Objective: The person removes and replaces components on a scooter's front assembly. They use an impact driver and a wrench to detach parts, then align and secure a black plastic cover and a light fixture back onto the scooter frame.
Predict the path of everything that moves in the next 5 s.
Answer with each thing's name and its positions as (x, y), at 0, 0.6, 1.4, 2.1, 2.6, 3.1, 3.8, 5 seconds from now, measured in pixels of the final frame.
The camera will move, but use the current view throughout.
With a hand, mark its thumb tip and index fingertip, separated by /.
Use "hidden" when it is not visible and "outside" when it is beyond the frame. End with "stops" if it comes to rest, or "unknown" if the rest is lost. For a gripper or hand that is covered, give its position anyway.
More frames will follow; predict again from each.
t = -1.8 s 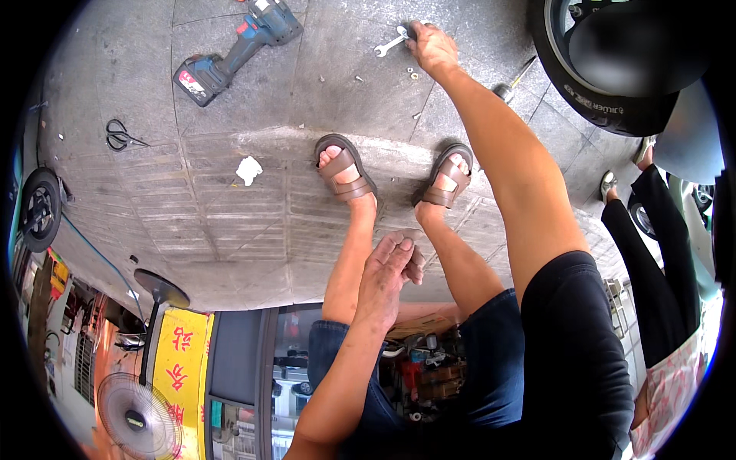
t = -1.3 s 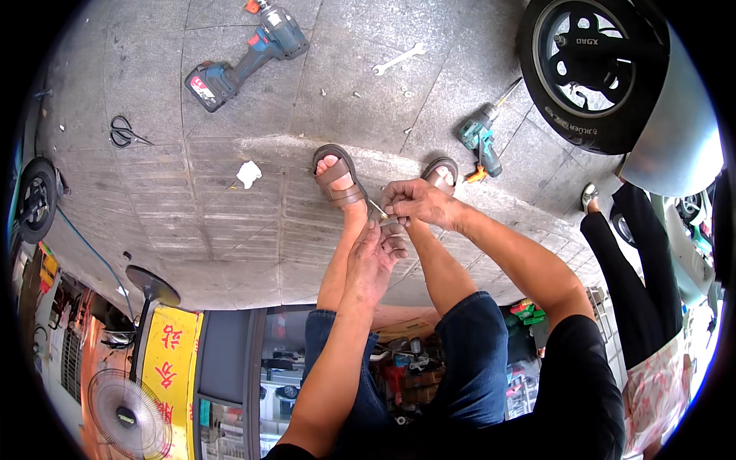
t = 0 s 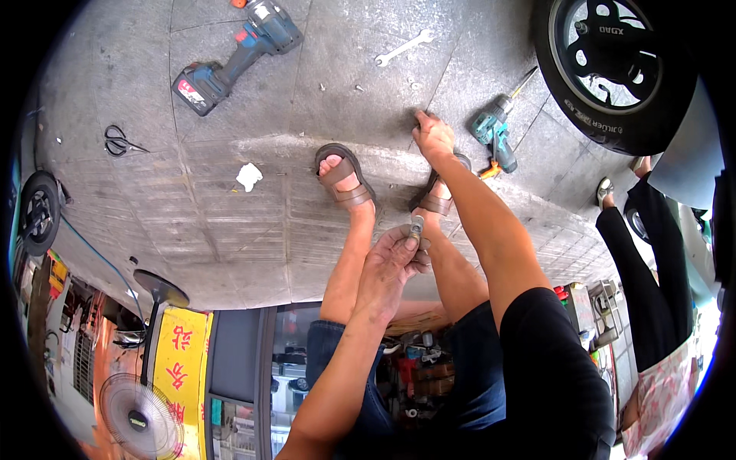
small metal bolt with washers and nuts: (415, 228) (404, 233) (401, 321) hidden hidden hidden hidden hidden
left hand: (411, 239)/(418, 234) (403, 235)/(405, 227) (413, 337)/(410, 313) unknown
right hand: (415, 125)/(419, 112) (412, 105)/(422, 95) (426, 333)/(436, 301) unknown

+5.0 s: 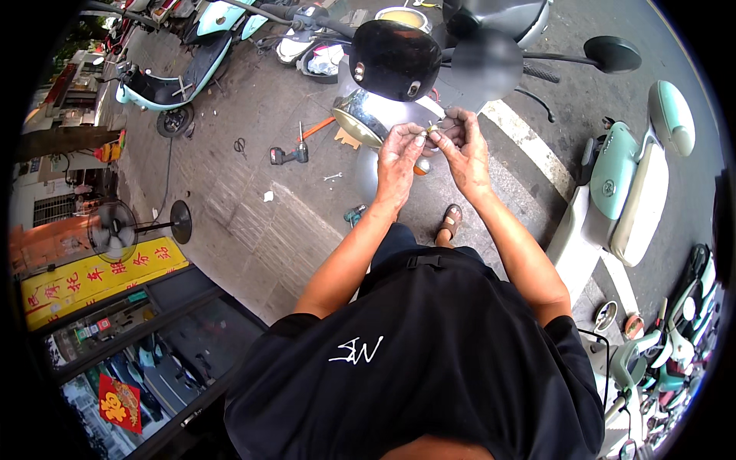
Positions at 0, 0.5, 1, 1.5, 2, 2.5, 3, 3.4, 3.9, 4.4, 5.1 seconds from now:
small metal bolt with washers and nuts: (429, 131) (423, 100) (426, 96) (427, 89) (430, 87) (428, 84) (430, 80) (428, 80) (432, 82) (435, 81) (441, 90)
left hand: (423, 138)/(423, 129) (418, 104)/(415, 100) (421, 101)/(421, 98) (423, 98)/(424, 96) (425, 95)/(427, 93) (424, 93)/(427, 91) (426, 90)/(427, 90) (423, 90)/(424, 90) (426, 92)/(426, 92) (429, 93)/(432, 94) (436, 94)/(447, 93)
right hand: (436, 135)/(444, 119) (429, 104)/(432, 94) (430, 98)/(430, 85) (431, 93)/(431, 81) (432, 89)/(434, 77) (428, 86)/(430, 75) (431, 83)/(437, 73) (431, 83)/(433, 75) (436, 83)/(438, 80) (440, 83)/(445, 84) (437, 97)/(450, 90)

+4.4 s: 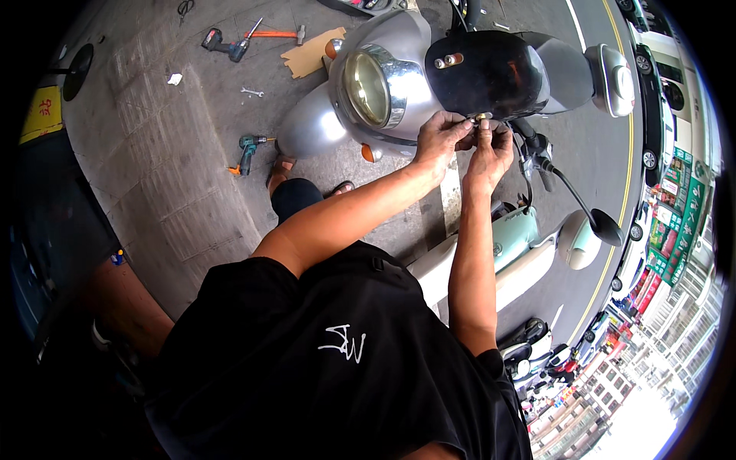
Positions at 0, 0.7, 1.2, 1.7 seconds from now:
left hand: (468, 122)/(465, 122) (467, 124)/(473, 129) (465, 123)/(472, 128) (463, 122)/(477, 133)
right hand: (483, 123)/(484, 126) (472, 132)/(484, 134) (469, 131)/(471, 138) (471, 134)/(465, 138)

